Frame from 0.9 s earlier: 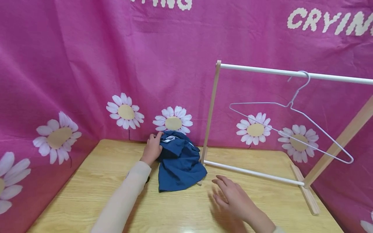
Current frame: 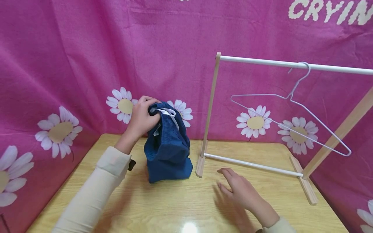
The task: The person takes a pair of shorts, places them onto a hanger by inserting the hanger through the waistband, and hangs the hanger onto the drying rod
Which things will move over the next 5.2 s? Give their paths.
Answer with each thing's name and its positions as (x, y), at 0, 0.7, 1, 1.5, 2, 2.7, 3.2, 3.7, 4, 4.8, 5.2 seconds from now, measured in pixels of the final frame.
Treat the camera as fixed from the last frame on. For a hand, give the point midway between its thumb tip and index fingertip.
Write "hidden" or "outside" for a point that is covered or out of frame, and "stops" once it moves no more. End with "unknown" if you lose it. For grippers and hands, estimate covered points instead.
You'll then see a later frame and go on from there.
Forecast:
blue drawstring shorts: (168, 142) (176, 144) (187, 159) (193, 189) (189, 185) (193, 184) (200, 188) (204, 182) (202, 175) (200, 174) (199, 174)
left hand: (164, 108) (176, 103) (184, 112) (185, 160) (184, 155) (161, 142) (171, 161) (177, 151) (179, 137) (176, 134) (175, 136)
right hand: (219, 174) (218, 170) (216, 164) (210, 182) (196, 198) (231, 179) (234, 162) (243, 153) (251, 144) stops

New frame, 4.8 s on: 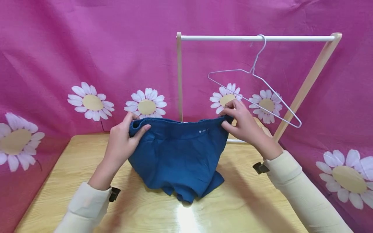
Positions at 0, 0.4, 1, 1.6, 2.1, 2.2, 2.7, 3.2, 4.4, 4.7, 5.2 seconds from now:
blue drawstring shorts: (178, 157) (177, 157) (179, 155) (177, 156) (175, 156) (175, 156) (176, 154) (178, 130) (181, 169) (180, 169) (178, 163)
left hand: (148, 123) (147, 126) (149, 125) (148, 126) (142, 124) (142, 124) (143, 124) (135, 98) (147, 136) (146, 135) (150, 126)
right hand: (222, 119) (221, 119) (219, 121) (214, 124) (213, 121) (214, 120) (215, 116) (226, 87) (213, 127) (212, 126) (215, 115)

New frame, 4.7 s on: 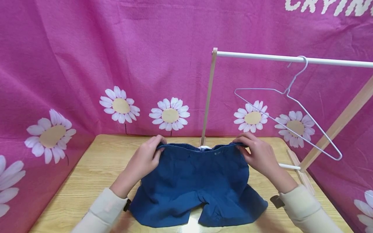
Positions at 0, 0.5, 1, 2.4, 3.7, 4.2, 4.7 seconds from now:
blue drawstring shorts: (199, 184) (199, 178) (201, 181) (198, 181) (212, 162) (209, 157) (209, 161)
left hand: (169, 145) (175, 136) (198, 141) (205, 142) (166, 117) stops
right hand: (236, 144) (241, 133) (223, 142) (208, 145) (243, 130) (256, 120) (260, 114)

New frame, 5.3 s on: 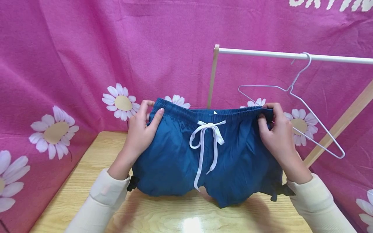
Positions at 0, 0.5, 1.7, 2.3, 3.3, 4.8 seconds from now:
blue drawstring shorts: (207, 154) (208, 167) (206, 189) stops
left hand: (164, 109) (166, 123) (169, 159) (169, 160) (179, 159) (181, 160)
right hand: (262, 111) (250, 128) (238, 166) (238, 167) (242, 162) (283, 89)

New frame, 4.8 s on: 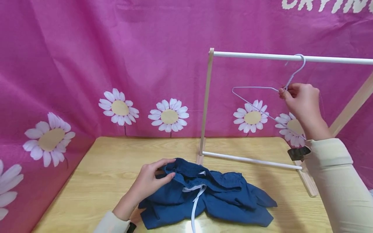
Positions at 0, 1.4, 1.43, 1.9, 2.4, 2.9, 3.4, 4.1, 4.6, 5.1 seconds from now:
pale wire hanger: (284, 109) (290, 98) (290, 99) (277, 126) (268, 154) (253, 163) (240, 167) (227, 168) (226, 168) (220, 168)
right hand: (280, 91) (287, 82) (287, 84) (275, 113) (264, 141) (251, 154) (240, 158) (226, 160) (223, 160) (218, 161)

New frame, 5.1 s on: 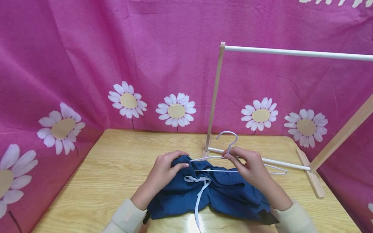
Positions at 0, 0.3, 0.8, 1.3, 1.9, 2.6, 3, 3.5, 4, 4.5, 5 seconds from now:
blue drawstring shorts: (209, 190) (209, 190) (208, 190) (208, 190) (207, 188) (205, 189) (204, 189) (199, 188) (196, 187) (197, 186) (194, 184)
pale wire hanger: (226, 164) (224, 164) (220, 163) (216, 163) (218, 162) (215, 163) (213, 165) (206, 151) (203, 144) (195, 142) (188, 139)
left hand: (191, 158) (193, 159) (198, 158) (203, 157) (191, 157) (198, 160) (197, 160) (189, 150) (187, 144) (178, 141) (173, 138)
right hand: (224, 156) (223, 156) (220, 156) (215, 156) (219, 154) (214, 156) (214, 157) (218, 172) (217, 174) (229, 163) (243, 157)

